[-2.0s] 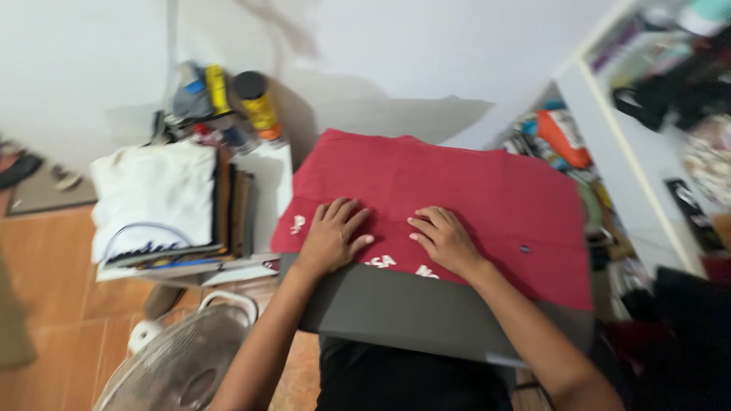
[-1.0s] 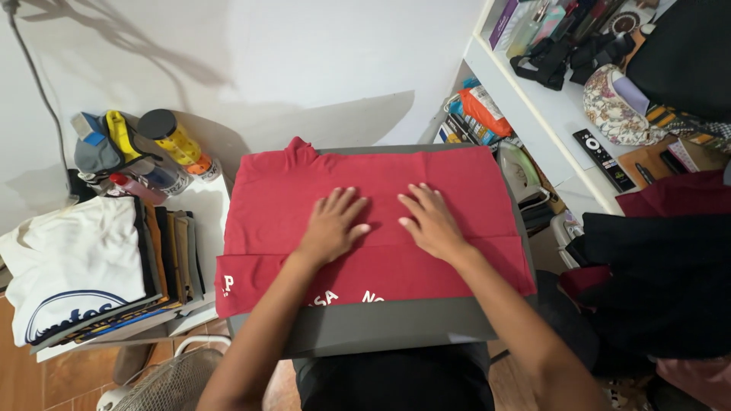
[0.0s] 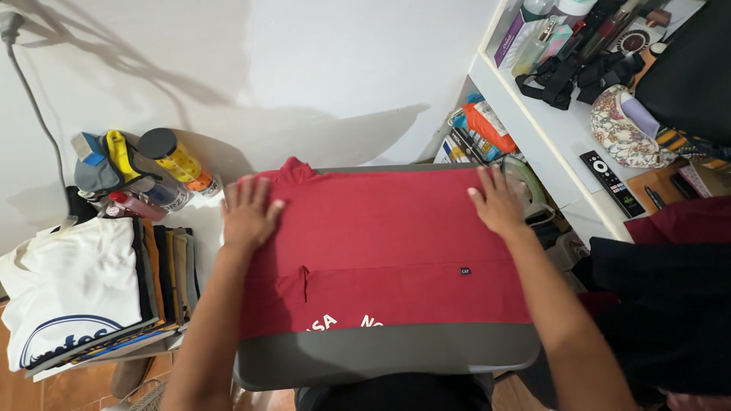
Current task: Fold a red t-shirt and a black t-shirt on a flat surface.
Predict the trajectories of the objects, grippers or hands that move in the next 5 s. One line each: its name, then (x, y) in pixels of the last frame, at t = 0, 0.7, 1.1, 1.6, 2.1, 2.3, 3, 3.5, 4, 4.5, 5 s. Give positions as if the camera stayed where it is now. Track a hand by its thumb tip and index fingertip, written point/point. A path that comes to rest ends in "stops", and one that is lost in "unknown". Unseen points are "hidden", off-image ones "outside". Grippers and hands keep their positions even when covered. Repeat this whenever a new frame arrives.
red t-shirt with white lettering: (377, 248) (386, 246) (386, 251) (376, 282) (366, 283) (366, 283) (366, 283) (343, 251) (331, 257) (348, 254) (367, 245)
left hand: (291, 208)/(275, 180) (305, 188)/(320, 166) (306, 188)/(304, 185) (294, 248)/(302, 240) (353, 275)/(342, 241) (365, 262)/(354, 223) (367, 242)/(356, 209) (296, 240)/(281, 225) (232, 236)/(227, 223) (250, 253)/(239, 232) (237, 247)/(235, 228)
right hand: (467, 191)/(478, 167) (477, 182)/(469, 166) (487, 190)/(485, 185) (512, 248)/(506, 242) (466, 251)/(470, 236) (451, 247)/(456, 218) (404, 229)/(402, 206) (308, 196)/(325, 182) (274, 236)/(265, 237) (284, 264)/(276, 264) (299, 232)/(287, 214)

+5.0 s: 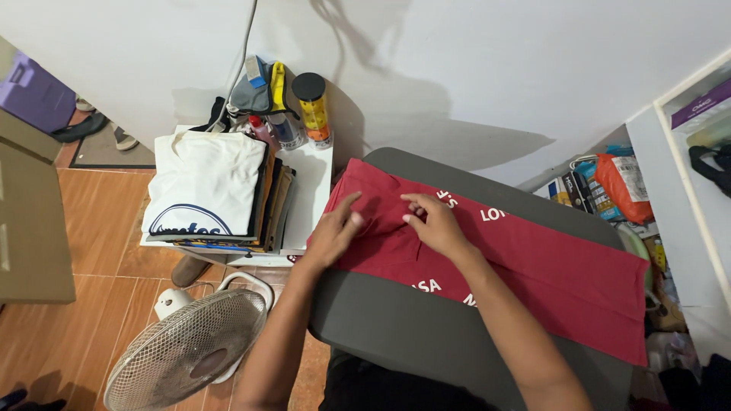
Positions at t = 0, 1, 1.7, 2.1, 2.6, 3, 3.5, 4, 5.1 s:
red t-shirt with white lettering: (477, 259) (479, 256) (457, 249) (457, 249) (457, 249) (457, 249) (453, 247) (462, 254) (431, 241)
left hand: (352, 208)/(354, 191) (365, 188)/(345, 163) (444, 240)/(442, 208) (446, 240)/(446, 208) (501, 282)/(507, 242) (552, 322)/(559, 275) (588, 345)/(595, 295) (598, 360)/(603, 311) (472, 248)/(461, 218)
right hand: (406, 219)/(402, 198) (414, 216)/(413, 205) (469, 237)/(484, 213) (562, 261)/(587, 244) (567, 287)/(592, 264) (568, 278)/(591, 256) (620, 301)/(617, 303) (634, 309)/(638, 315) (502, 269)/(507, 257)

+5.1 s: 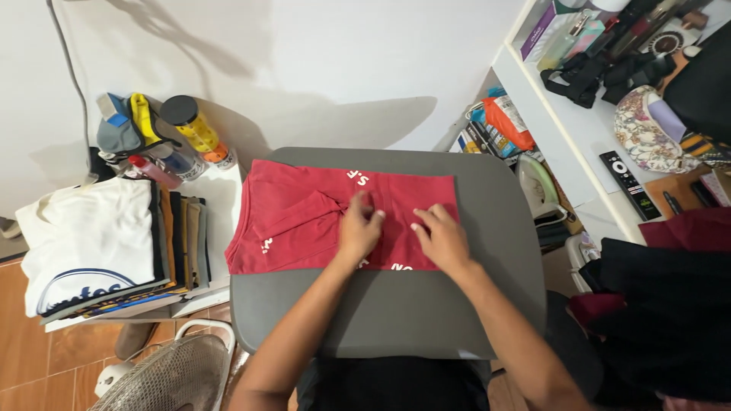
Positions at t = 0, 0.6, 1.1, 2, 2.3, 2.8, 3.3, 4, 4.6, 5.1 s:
red t-shirt with white lettering: (348, 221) (352, 220) (352, 220) (357, 218) (357, 219) (402, 213) (372, 214) (357, 214) stops
left hand: (384, 214)/(368, 190) (409, 231)/(395, 185) (407, 261)/(401, 203) (404, 256)/(397, 206) (403, 255)/(395, 204) (394, 242)/(381, 197) (328, 190)/(326, 186) (318, 199)/(300, 178) (347, 203)/(330, 172) (363, 218)/(347, 181)
right hand: (414, 225)/(416, 212) (416, 207)/(428, 182) (424, 206)/(442, 179) (451, 222)/(470, 206) (446, 216)/(448, 210) (495, 192)/(488, 180) (414, 182)/(408, 170) (372, 211)/(374, 193) (375, 196)/(390, 167) (366, 213)/(377, 181)

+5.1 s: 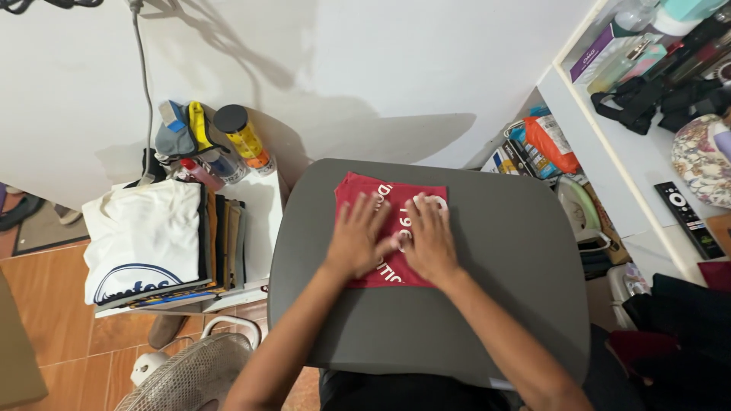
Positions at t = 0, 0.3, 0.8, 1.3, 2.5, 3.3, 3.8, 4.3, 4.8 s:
red t-shirt with white lettering: (391, 233) (391, 233) (387, 233) (372, 203) (375, 232) (366, 247) (328, 254) (290, 262) (227, 252)
left hand: (394, 238)/(381, 200) (391, 261)/(379, 213) (382, 262)/(369, 237) (308, 185)/(372, 176) (343, 228)/(342, 222) (331, 244)/(321, 231) (292, 252)/(291, 248) (251, 261)/(254, 250) (184, 253)/(187, 242)
right hand: (396, 233)/(410, 202) (388, 251)/(402, 212) (424, 237)/(436, 212) (403, 216)/(378, 203) (416, 216)/(427, 204) (400, 238)/(399, 221) (367, 249)/(362, 222) (333, 249)/(325, 221) (275, 235)/(264, 206)

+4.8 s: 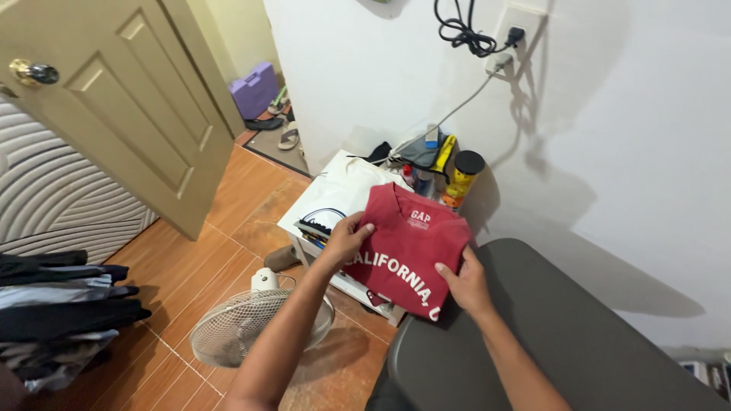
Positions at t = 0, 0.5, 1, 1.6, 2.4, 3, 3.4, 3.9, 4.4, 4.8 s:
red t-shirt with white lettering: (405, 251) (361, 201) (361, 201) (359, 194) stops
left hand: (373, 226)/(377, 220) (330, 179)/(334, 173) (348, 180)/(331, 165) (383, 206)/(375, 179) (483, 292)/(488, 275) outside outside outside outside outside
right hand: (436, 265)/(446, 238) (390, 215)/(399, 191) (384, 222)/(393, 207) (388, 226)/(402, 201) (502, 302)/(523, 279) outside outside outside outside outside

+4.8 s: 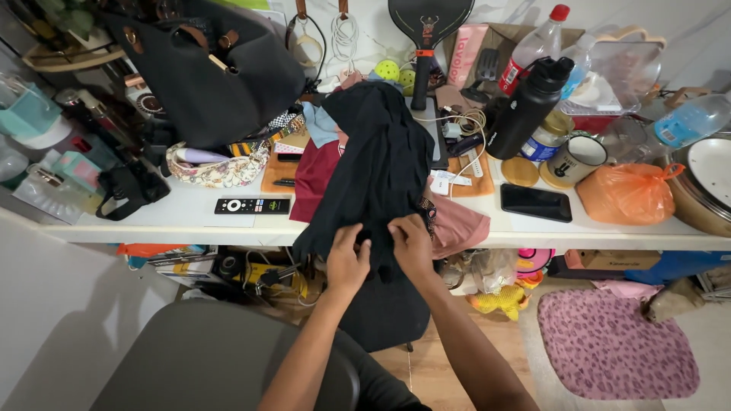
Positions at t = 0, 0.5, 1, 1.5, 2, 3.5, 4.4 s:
black t-shirt with printed graphic: (373, 177) (387, 173) (386, 193) (371, 224) (340, 317) outside outside
left hand: (369, 241)/(363, 224) (368, 220)/(366, 213) (383, 248)/(374, 241) (353, 241)/(353, 228) (302, 275)/(327, 262) outside outside
right hand: (391, 226)/(392, 222) (399, 220)/(404, 211) (393, 213)/(395, 201) (382, 248)/(379, 243) (359, 244)/(352, 221) outside outside

